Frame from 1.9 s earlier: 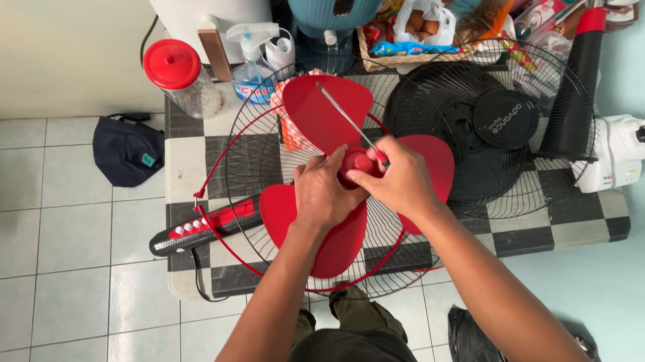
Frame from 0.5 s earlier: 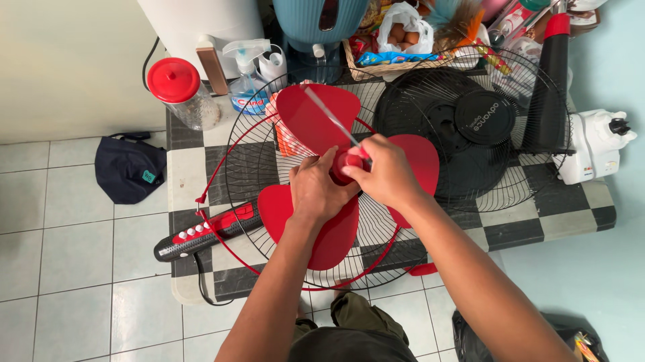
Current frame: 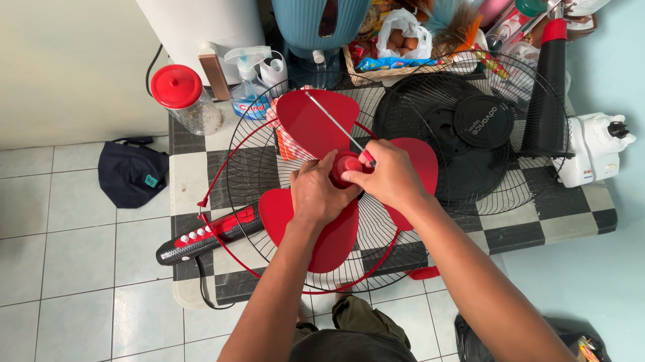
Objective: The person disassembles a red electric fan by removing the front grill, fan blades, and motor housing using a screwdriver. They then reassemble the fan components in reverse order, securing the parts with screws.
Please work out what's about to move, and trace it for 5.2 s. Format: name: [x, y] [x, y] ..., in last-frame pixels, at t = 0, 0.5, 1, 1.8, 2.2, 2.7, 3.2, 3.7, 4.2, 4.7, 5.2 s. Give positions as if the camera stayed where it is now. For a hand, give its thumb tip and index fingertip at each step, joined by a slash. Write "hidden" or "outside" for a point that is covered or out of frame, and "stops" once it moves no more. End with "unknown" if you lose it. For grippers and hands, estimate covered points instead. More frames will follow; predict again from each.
screwdriver with red and black handle: [349, 137] [341, 138] [336, 137] [331, 145] [338, 144] [332, 143] [339, 138] [353, 137] [344, 142] [409, 141] [468, 229]
small red blade cap: [351, 165] [353, 164] [349, 166] [344, 168] [341, 168] [344, 169] [344, 167] [344, 168] [347, 169] [403, 168] [464, 234]
right hand: [350, 177]/[368, 165] [350, 176]/[349, 156] [343, 173]/[351, 158] [348, 176]/[342, 157] [343, 157]/[367, 167] [358, 171]/[349, 157] [350, 172]/[349, 156] [359, 164]/[358, 155] [343, 173]/[352, 158] [394, 172]/[402, 163] [441, 238]/[454, 239]

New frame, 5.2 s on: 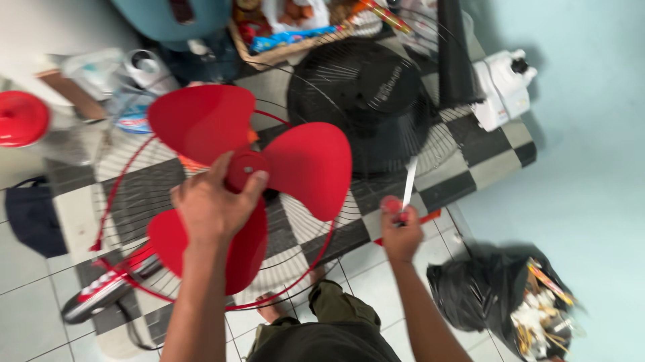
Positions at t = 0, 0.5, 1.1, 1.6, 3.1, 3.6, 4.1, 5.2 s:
screwdriver with red and black handle: [408, 193] [395, 202] [433, 193] [417, 184] [390, 220] stops
red three-blade fan propeller: [247, 172] [245, 175] [245, 175] [245, 175] [252, 179] [251, 178] [250, 177] [262, 187]
left hand: [265, 179]/[228, 156] [405, 252]/[399, 234] [409, 249]/[409, 229] [405, 216]/[405, 183] [121, 238]/[92, 223] [203, 223]/[185, 205] [219, 201]/[226, 198] [264, 275]/[261, 282]
right hand: [384, 209]/[397, 207] [375, 212]/[384, 211] [431, 199]/[430, 199] [406, 181]/[417, 183] [272, 168]/[286, 167] [254, 200]/[249, 154] [236, 211]/[240, 156] [269, 182]/[289, 175]

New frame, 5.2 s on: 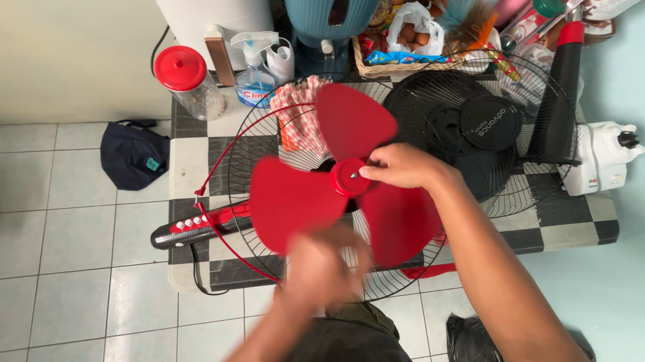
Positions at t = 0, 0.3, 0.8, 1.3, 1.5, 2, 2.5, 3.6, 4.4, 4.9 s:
red three-blade fan propeller: [351, 177] [350, 175] [348, 175] [345, 178] [346, 179] [346, 176] [345, 175] [425, 111] [420, 167] [575, 180]
black rear grill with red rim: [330, 189] [330, 189] [330, 189] [330, 189] [330, 189] [330, 189] [330, 189] [326, 190] [315, 191] [315, 191]
left hand: [357, 245]/[352, 249] [338, 239]/[332, 211] [339, 195]/[332, 194] [346, 172]/[332, 172] [346, 172]/[334, 172] [348, 174]/[338, 172] [346, 175]/[335, 171] [324, 190]/[338, 173] [328, 171]/[333, 175] [471, 218]/[451, 189]
right hand: [365, 173]/[379, 173] [371, 176]/[366, 186] [367, 169]/[354, 171] [356, 170]/[347, 170] [356, 171]/[345, 172] [361, 173]/[351, 175] [360, 173]/[352, 172] [450, 111]/[432, 105] [447, 176]/[430, 171] [582, 205]/[578, 181]

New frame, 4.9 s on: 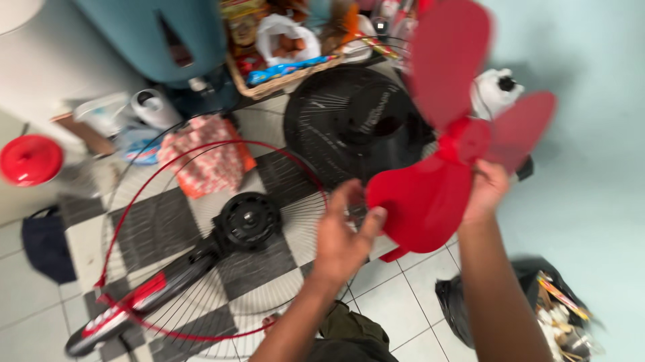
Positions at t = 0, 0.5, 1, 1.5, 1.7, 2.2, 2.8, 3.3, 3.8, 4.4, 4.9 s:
red three-blade fan propeller: [466, 142] [502, 157] [424, 71] [410, 73] [410, 74] [408, 76] [365, 112] [357, 113] [355, 113] [359, 109] [359, 109]
black wire front grill with logo: [375, 111] [375, 111] [375, 111] [375, 111] [375, 111] [375, 111] [337, 154] [337, 161] [334, 166] stops
left hand: [379, 212]/[357, 187] [422, 185]/[421, 183] [357, 112]/[360, 108] [352, 111]/[344, 112] [356, 110]/[334, 114] [374, 128]/[368, 105] [371, 177]/[357, 148] [363, 174]/[355, 148] [361, 175]/[353, 148] [328, 166]/[324, 148] [205, 224]/[205, 210]
right hand: [485, 160]/[478, 137] [507, 179]/[494, 162] [424, 98]/[418, 86] [421, 99]/[418, 96] [422, 100]/[418, 97] [437, 104]/[439, 98] [382, 138]/[391, 118] [414, 154]/[430, 131] [411, 155]/[428, 131] [383, 157]/[385, 136] [277, 229]/[267, 210]

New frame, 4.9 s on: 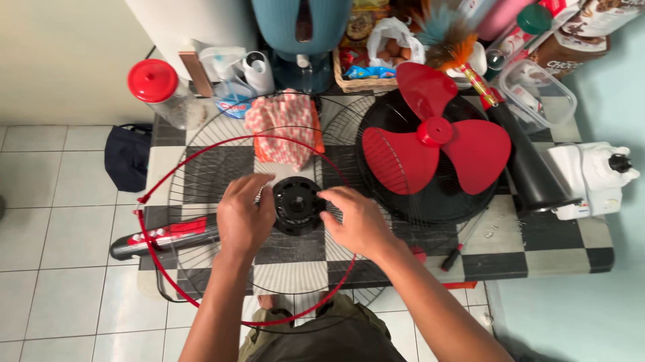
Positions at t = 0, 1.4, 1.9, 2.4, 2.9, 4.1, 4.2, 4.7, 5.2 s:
black grill locking nut: [297, 204] [308, 197] stops
black rear grill with red rim: [282, 211] [302, 207] [303, 206] stops
left hand: [268, 186]/[272, 173] [296, 219]/[289, 187] [296, 221]/[289, 187] [294, 221]/[288, 187] [293, 220]/[287, 186] [291, 221]/[289, 187] stops
right hand: [324, 214]/[322, 194] [308, 215]/[301, 182] [310, 216]/[298, 185] [302, 216]/[307, 183] [299, 218]/[314, 179] [310, 215]/[298, 184] [313, 212]/[294, 185] [299, 213]/[316, 184] [301, 215]/[314, 184]

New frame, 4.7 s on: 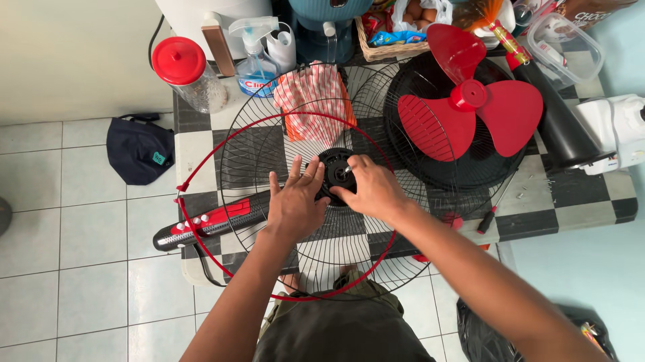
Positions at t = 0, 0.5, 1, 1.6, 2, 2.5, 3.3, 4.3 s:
right hand: [335, 192]/[349, 162] [338, 194]/[348, 162] [342, 193]/[344, 160] [343, 188]/[339, 150] [344, 192]/[339, 149] [343, 194]/[348, 148] [345, 193]/[341, 147] [338, 191]/[348, 141]

